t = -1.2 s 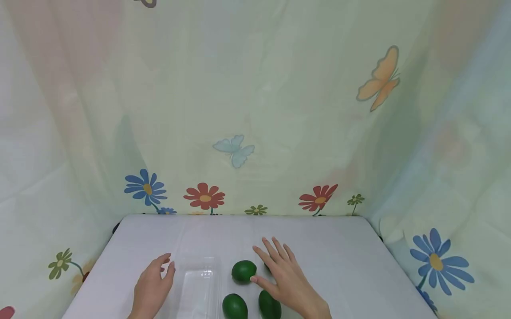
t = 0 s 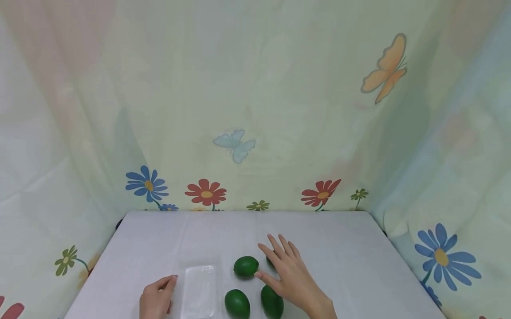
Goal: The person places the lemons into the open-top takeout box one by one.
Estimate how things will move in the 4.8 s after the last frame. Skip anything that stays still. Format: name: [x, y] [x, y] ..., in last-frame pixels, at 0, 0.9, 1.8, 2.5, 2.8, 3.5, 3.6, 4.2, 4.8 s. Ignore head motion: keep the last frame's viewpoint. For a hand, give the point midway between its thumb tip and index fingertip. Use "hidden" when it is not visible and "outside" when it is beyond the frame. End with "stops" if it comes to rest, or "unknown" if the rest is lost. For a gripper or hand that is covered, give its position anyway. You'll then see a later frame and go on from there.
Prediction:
green lemon: [273, 261] [273, 261] [275, 259] [250, 271] [218, 287] [193, 302] [193, 302] [196, 302] [199, 300]
right hand: [269, 258] [273, 259] [278, 260] [249, 278] [216, 294] [190, 308] [190, 309] [197, 305] [262, 288]

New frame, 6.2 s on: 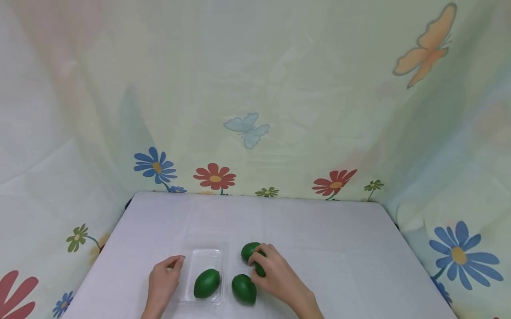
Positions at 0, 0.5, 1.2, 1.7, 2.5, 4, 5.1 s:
green lemon: [262, 265] [224, 251] [209, 257] stops
green lemon: [252, 253] [252, 253] [252, 253] [252, 253] [252, 255] [246, 256] [196, 264]
right hand: [263, 269] [227, 260] [212, 260] [233, 260] [253, 254] [246, 260] [196, 271]

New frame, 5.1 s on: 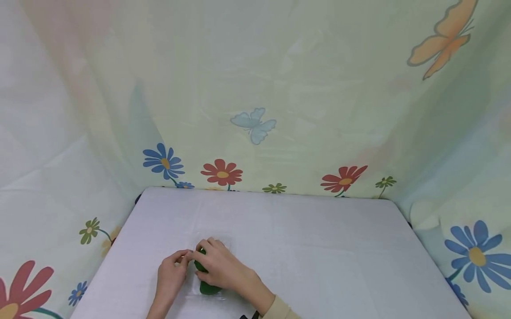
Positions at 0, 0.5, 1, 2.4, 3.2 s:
green lemon: [249, 285] [249, 285] [249, 285] [246, 282] [218, 255]
right hand: [203, 266] [212, 267] [244, 273] [245, 283] [218, 253]

